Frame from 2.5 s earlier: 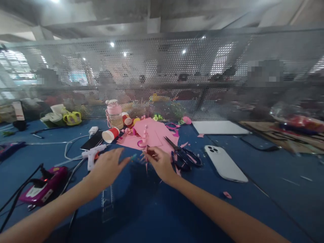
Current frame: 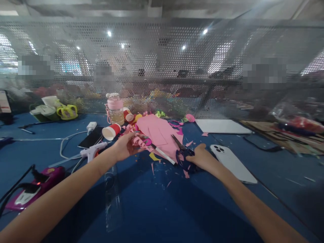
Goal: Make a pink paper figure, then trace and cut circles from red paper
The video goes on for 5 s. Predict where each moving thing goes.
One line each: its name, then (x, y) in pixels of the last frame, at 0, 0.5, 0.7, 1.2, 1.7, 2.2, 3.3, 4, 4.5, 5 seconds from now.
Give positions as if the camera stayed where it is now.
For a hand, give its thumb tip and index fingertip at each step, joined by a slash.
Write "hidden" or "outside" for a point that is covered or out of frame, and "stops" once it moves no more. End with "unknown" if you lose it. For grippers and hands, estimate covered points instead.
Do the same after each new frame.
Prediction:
curled pink paper figure: (139, 141) (138, 140) (136, 141) (134, 147) (133, 142) (139, 142) (150, 141) (148, 139) (146, 137) (132, 132)
large blue-handled scissors: (183, 153) (183, 136) (187, 136) (185, 148) (178, 159) (174, 161) (178, 162) (170, 172) (169, 173) (165, 174)
left hand: (137, 133)/(142, 136) (144, 135)/(141, 137) (145, 133)/(141, 136) (145, 145)/(144, 133) (143, 135)/(146, 128) (147, 142)/(149, 130) (112, 112)/(120, 108) (155, 148)/(152, 134) (152, 146)/(148, 146) (146, 137)/(137, 140)
right hand: (187, 156)/(193, 148) (189, 139)/(196, 136) (184, 140)/(187, 140) (173, 148)/(177, 151) (172, 151)/(169, 161) (165, 158)/(169, 167) (172, 150)/(170, 166) (166, 150)/(165, 177) (164, 153)/(167, 183) (164, 155)/(162, 187)

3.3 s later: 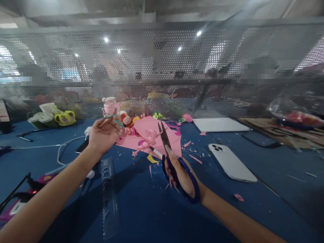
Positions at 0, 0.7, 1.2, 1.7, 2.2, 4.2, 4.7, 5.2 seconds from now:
curled pink paper figure: (145, 144) (144, 142) (142, 140) (127, 136) (123, 143) (130, 150) (133, 148) (129, 142)
large blue-handled scissors: (174, 164) (167, 174) (165, 176) (162, 176) (164, 178) (161, 177) (161, 177) (161, 174)
left hand: (107, 117)/(115, 112) (151, 150)/(148, 137) (148, 149)/(144, 148) (142, 140)/(133, 144) (144, 144)/(141, 139) (150, 148)/(147, 142) (142, 141)/(142, 132) (151, 142)/(147, 126)
right hand: (167, 152)/(167, 168) (162, 153)/(162, 180) (161, 155)/(164, 186) (161, 158)/(159, 191) (164, 160)/(155, 192) (147, 163)/(151, 184) stops

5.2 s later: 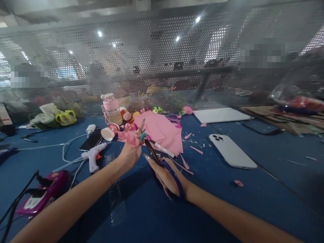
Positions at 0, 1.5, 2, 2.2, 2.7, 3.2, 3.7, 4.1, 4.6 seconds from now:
curled pink paper figure: (129, 137) (131, 147) (128, 136) (126, 135) (128, 134) (128, 131) (129, 137) stops
left hand: (150, 136)/(146, 120) (143, 137)/(142, 129) (148, 131)/(146, 121) (148, 129)/(150, 122) (146, 128)/(151, 123) (142, 126)/(150, 123) (147, 131)/(153, 127) (150, 133)/(153, 127) (152, 132)/(145, 117)
right hand: (147, 156)/(154, 176) (154, 152)/(153, 176) (157, 156)/(153, 179) (160, 157)/(143, 172) (157, 158)/(148, 177) (157, 159)/(152, 178) (158, 160)/(155, 180) (158, 159)/(155, 181) (155, 155)/(158, 179)

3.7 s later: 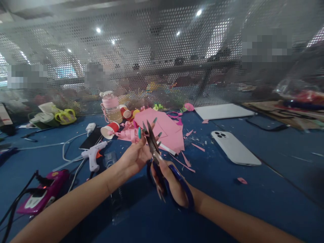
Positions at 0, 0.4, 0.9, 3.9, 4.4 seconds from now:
curled pink paper figure: (129, 135) (130, 135) (130, 135) (116, 125) (121, 130)
large blue-handled scissors: (161, 165) (162, 166) (162, 169) (164, 174) (163, 173)
left hand: (147, 129)/(153, 124) (150, 131)/(153, 125) (152, 130)/(145, 115) (134, 118)/(131, 110) (146, 128)/(138, 111)
right hand: (159, 159)/(155, 179) (158, 158)/(156, 180) (155, 153)/(159, 178) (160, 163)/(156, 184) (161, 162)/(155, 185)

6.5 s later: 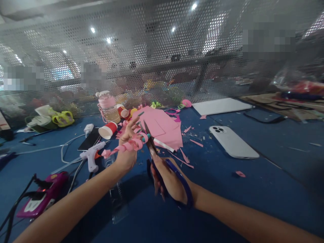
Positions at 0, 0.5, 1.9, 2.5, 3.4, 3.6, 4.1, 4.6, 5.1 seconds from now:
curled pink paper figure: (128, 145) hidden (135, 130) (137, 133) (142, 136) (141, 136) (136, 129) (134, 132) (134, 132)
large blue-handled scissors: (159, 163) (167, 153) (184, 150) stops
white marker with black cap: (165, 146) (165, 146) (153, 141) (165, 143) stops
right hand: (151, 150)/(153, 174) (158, 138)/(163, 159) (164, 149)/(154, 141) (143, 140)/(141, 136) (144, 141)/(139, 141) (145, 139)/(140, 142) (152, 127)/(147, 130) (178, 106)/(168, 108) (154, 150)/(161, 151)

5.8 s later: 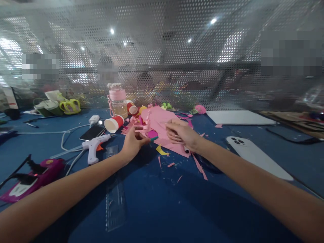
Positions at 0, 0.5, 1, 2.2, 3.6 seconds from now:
curled pink paper figure: (147, 126) (154, 130) (147, 126) (148, 127) (157, 130)
left hand: (153, 138)/(144, 130) (157, 145)/(150, 132) (152, 138)/(145, 130) (155, 139)/(146, 129) (156, 140)/(148, 131)
right hand: (162, 123)/(170, 129) (157, 141)/(158, 145) (172, 120)/(172, 122) (165, 123)/(168, 128) (168, 124)/(167, 127)

